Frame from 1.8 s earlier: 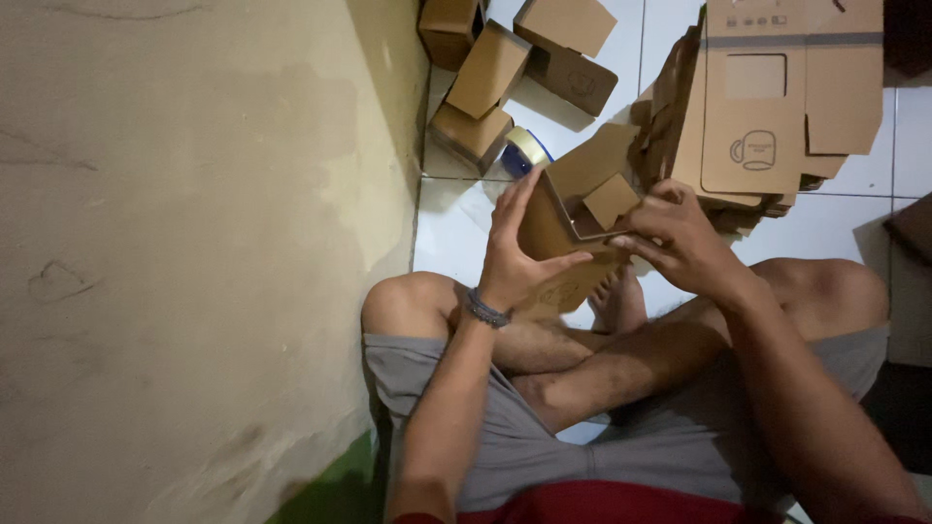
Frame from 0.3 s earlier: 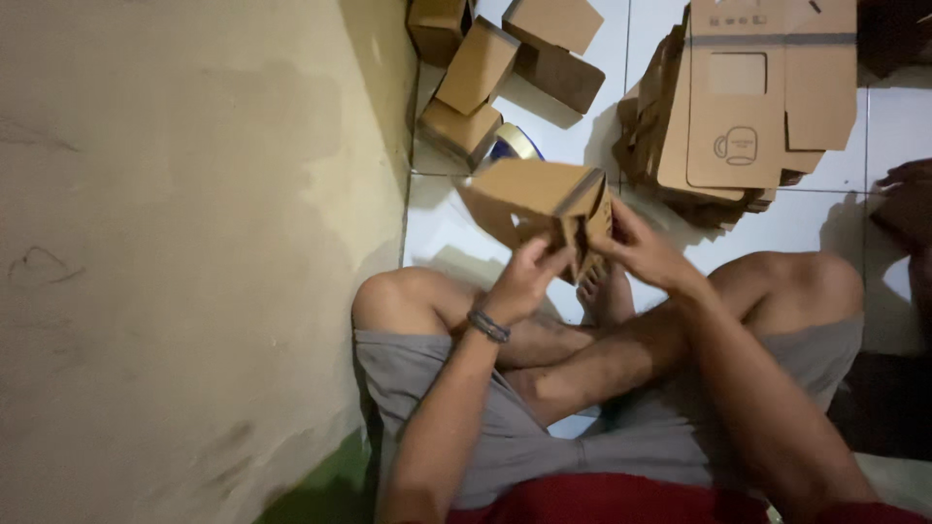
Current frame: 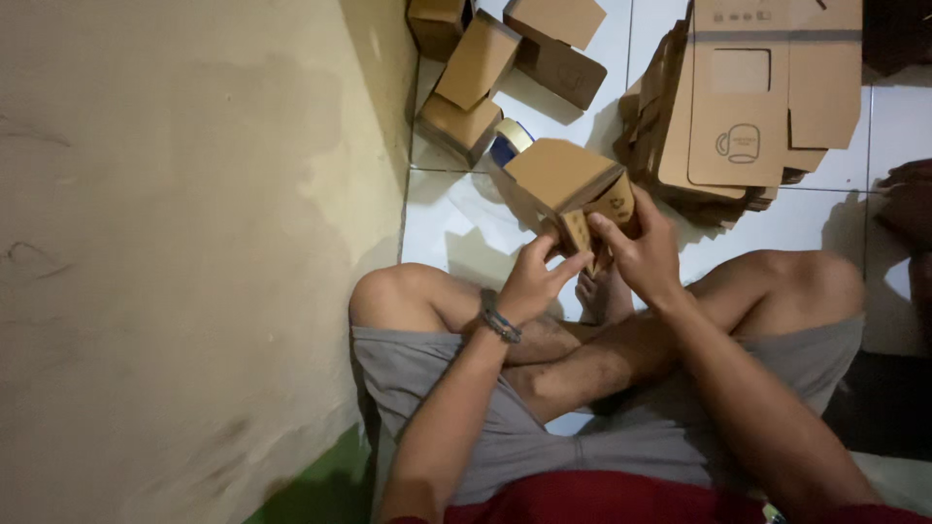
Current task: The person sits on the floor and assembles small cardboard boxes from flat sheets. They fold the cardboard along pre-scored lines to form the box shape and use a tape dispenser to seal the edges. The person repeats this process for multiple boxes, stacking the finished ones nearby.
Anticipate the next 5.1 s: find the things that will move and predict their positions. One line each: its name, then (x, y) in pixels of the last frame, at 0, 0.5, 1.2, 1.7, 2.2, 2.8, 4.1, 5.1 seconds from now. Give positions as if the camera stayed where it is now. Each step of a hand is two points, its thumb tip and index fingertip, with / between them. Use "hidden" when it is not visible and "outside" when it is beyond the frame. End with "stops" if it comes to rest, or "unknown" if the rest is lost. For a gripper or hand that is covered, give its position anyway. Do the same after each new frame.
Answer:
brown cardboard mug box: (572, 196) (562, 205) (540, 222) (534, 217) (474, 184) (485, 185) (487, 191) (503, 190)
left hand: (588, 253)/(586, 240) (578, 257)/(573, 228) (575, 265)/(580, 240) (552, 252)/(556, 223) (492, 207)/(480, 178) (506, 212)/(494, 184) (501, 212)/(492, 188) (531, 212)/(520, 185)
right hand: (591, 218)/(614, 177) (599, 225)/(599, 180) (587, 229)/(587, 185) (571, 229)/(568, 191) (536, 213)/(560, 171) (542, 204)/(545, 191) (564, 186)/(561, 193) (559, 200)/(557, 200)

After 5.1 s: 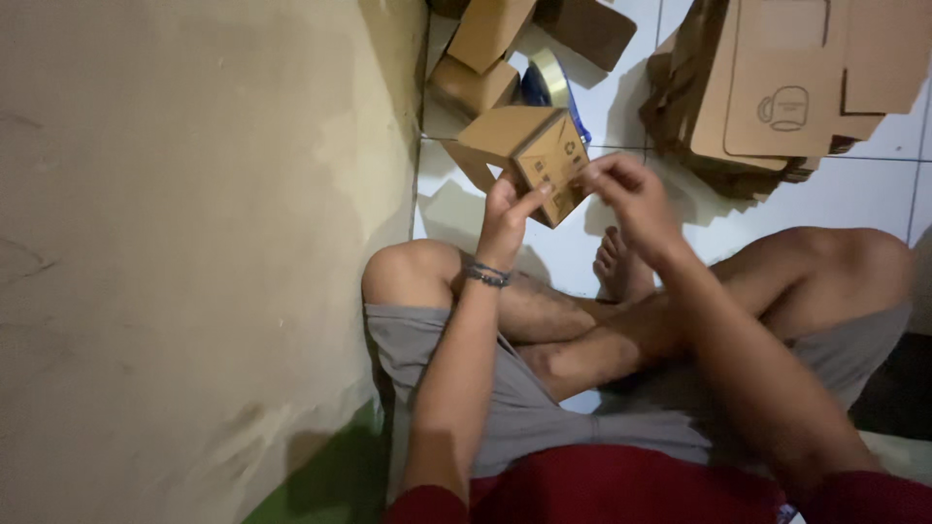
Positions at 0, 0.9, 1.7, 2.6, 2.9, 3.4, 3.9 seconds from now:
brown cardboard mug box: (524, 160) (520, 159) (533, 156) (625, 133) (593, 177) (601, 188) (573, 200)
left hand: (554, 184)/(542, 154) (562, 189)/(551, 187) (556, 180)/(550, 171) (559, 232)/(578, 153) (539, 181)/(538, 154) (560, 168)/(561, 166) (578, 212)/(540, 148)
right hand: (584, 171)/(582, 171) (582, 169)/(581, 182) (564, 181)/(598, 154) (677, 138)/(659, 149) (656, 160)/(625, 171) (667, 161)/(639, 202) (598, 180)/(594, 139)

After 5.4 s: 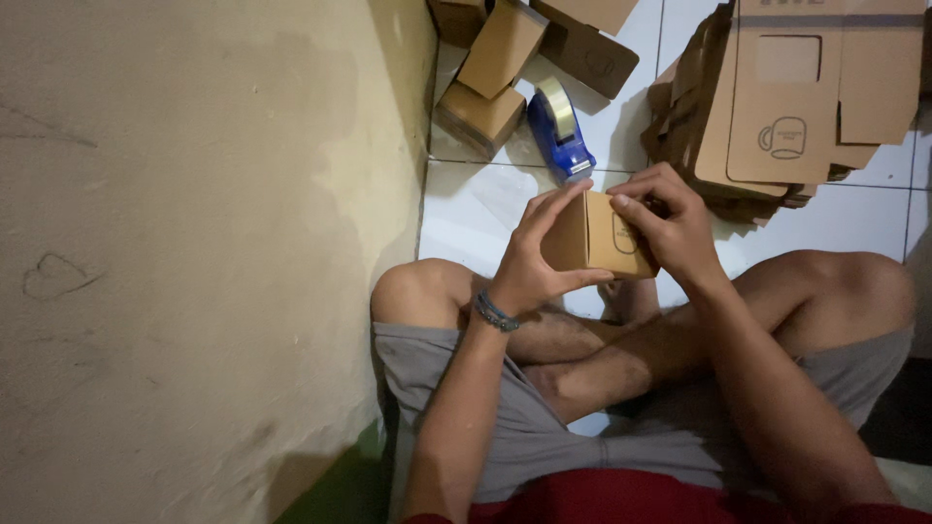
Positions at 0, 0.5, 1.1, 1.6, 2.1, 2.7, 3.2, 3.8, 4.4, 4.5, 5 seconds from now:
brown cardboard mug box: (600, 236) (598, 234) (569, 248) outside outside outside outside outside outside outside hidden
brown cardboard mug box: (820, 79) (820, 79) (820, 79) (820, 79) (834, 58) (736, 133) (622, 171) (630, 202) (632, 188) (621, 200) (618, 216)
left hand: (611, 281)/(582, 179) (612, 278)/(577, 180) (569, 230)/(546, 184) (525, 201)/(513, 177) (535, 207)/(528, 186) (570, 219)/(565, 198) (563, 208)/(564, 223) (565, 260)/(575, 220) (571, 213)/(517, 172) (589, 222)/(507, 163) (589, 228)/(560, 172)
right hand: (615, 201)/(615, 189) (640, 189)/(640, 193) (612, 259)/(606, 194) (764, 83)/(776, 66) (724, 126)/(780, 89) (677, 189)/(686, 158) (612, 207)/(678, 126) (608, 227)/(687, 119) (652, 189)/(640, 209) (643, 185)/(627, 182) (672, 170)/(652, 136)

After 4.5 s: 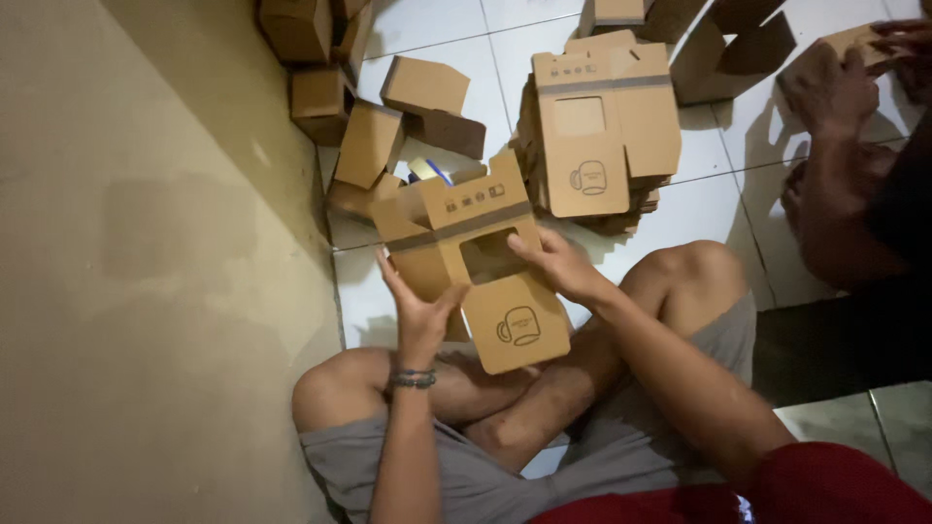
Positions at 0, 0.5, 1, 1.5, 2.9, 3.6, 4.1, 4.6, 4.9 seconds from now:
brown cardboard mug box: (469, 262) (476, 274) (501, 301) (498, 319) (459, 266) (461, 259) (434, 265) (448, 268) (459, 259)
left hand: (470, 278)/(388, 244) (472, 284)/(436, 240) (442, 276)/(437, 242) (436, 270)/(438, 272) (485, 294)/(427, 235) (444, 277)/(434, 276) (425, 276)/(426, 261) (472, 290)/(468, 266) (492, 296)/(476, 262)
right hand: (502, 236)/(494, 234) (518, 220)/(496, 195) (530, 228)/(524, 252) (504, 248)/(496, 257) (494, 275)/(486, 267) (502, 253)/(512, 252) (531, 213)/(513, 223) (482, 258)/(480, 229) (486, 252)/(492, 210)

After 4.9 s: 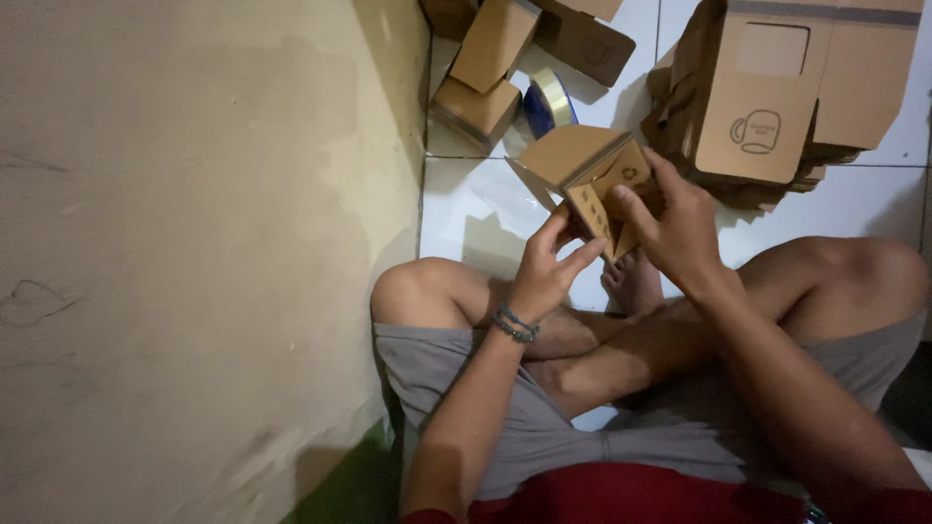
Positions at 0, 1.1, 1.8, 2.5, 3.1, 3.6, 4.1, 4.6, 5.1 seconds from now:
brown cardboard mug box: (590, 189) (568, 199) (524, 80) (506, 25) (485, 58) (493, 84) (498, 76) (499, 81) (504, 86)
left hand: (607, 240)/(597, 199) (603, 266)/(600, 218) (553, 117)/(500, 64) (535, 37)/(511, 22) (508, 73)/(499, 62) (512, 86)/(501, 77) (519, 78)/(507, 76) (522, 87)/(511, 85) (528, 89)/(517, 80)
right hand: (616, 190)/(637, 143) (624, 221)/(613, 161) (593, 158)/(611, 123) (577, 149)/(583, 161) (579, 167)/(575, 163) (590, 170)/(585, 176) (589, 164)/(581, 170) (589, 171)/(583, 177) (592, 171)/(587, 179)

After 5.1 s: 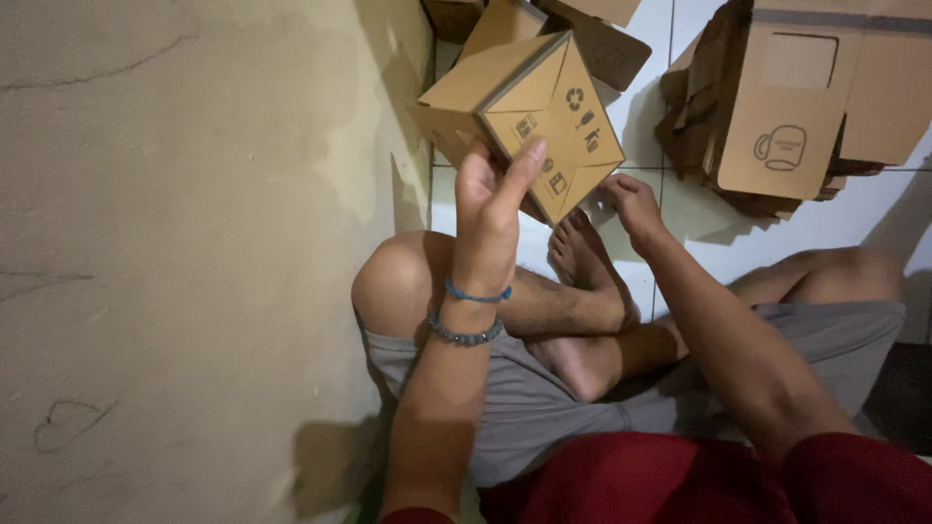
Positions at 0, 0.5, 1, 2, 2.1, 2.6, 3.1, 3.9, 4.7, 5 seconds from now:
brown cardboard mug box: (524, 124) (591, 108) (618, 119) (634, 171) (636, 168) (644, 178) outside stops
brown cardboard mug box: (826, 80) (826, 80) (826, 80) (826, 80) (826, 80) (826, 80) (826, 80) (845, 66) (724, 190) (716, 197)
left hand: (556, 141)/(540, 122) (597, 176)/(597, 135) (618, 204)/(625, 170) (575, 281)/(615, 257) (572, 274)/(632, 245) (610, 195)/(556, 117) (586, 193)/(572, 139) (612, 228)/(600, 171) (681, 278)/(706, 245) (665, 295)/(695, 205)
right hand: (602, 182)/(598, 189) (686, 182)/(687, 172) (662, 191)/(701, 153) (680, 172)/(662, 136) (671, 182)/(644, 174) (685, 193)/(673, 184) (756, 4)/outside (749, 114)/(793, 60) (677, 251)/(843, 114) (689, 229)/(825, 103)

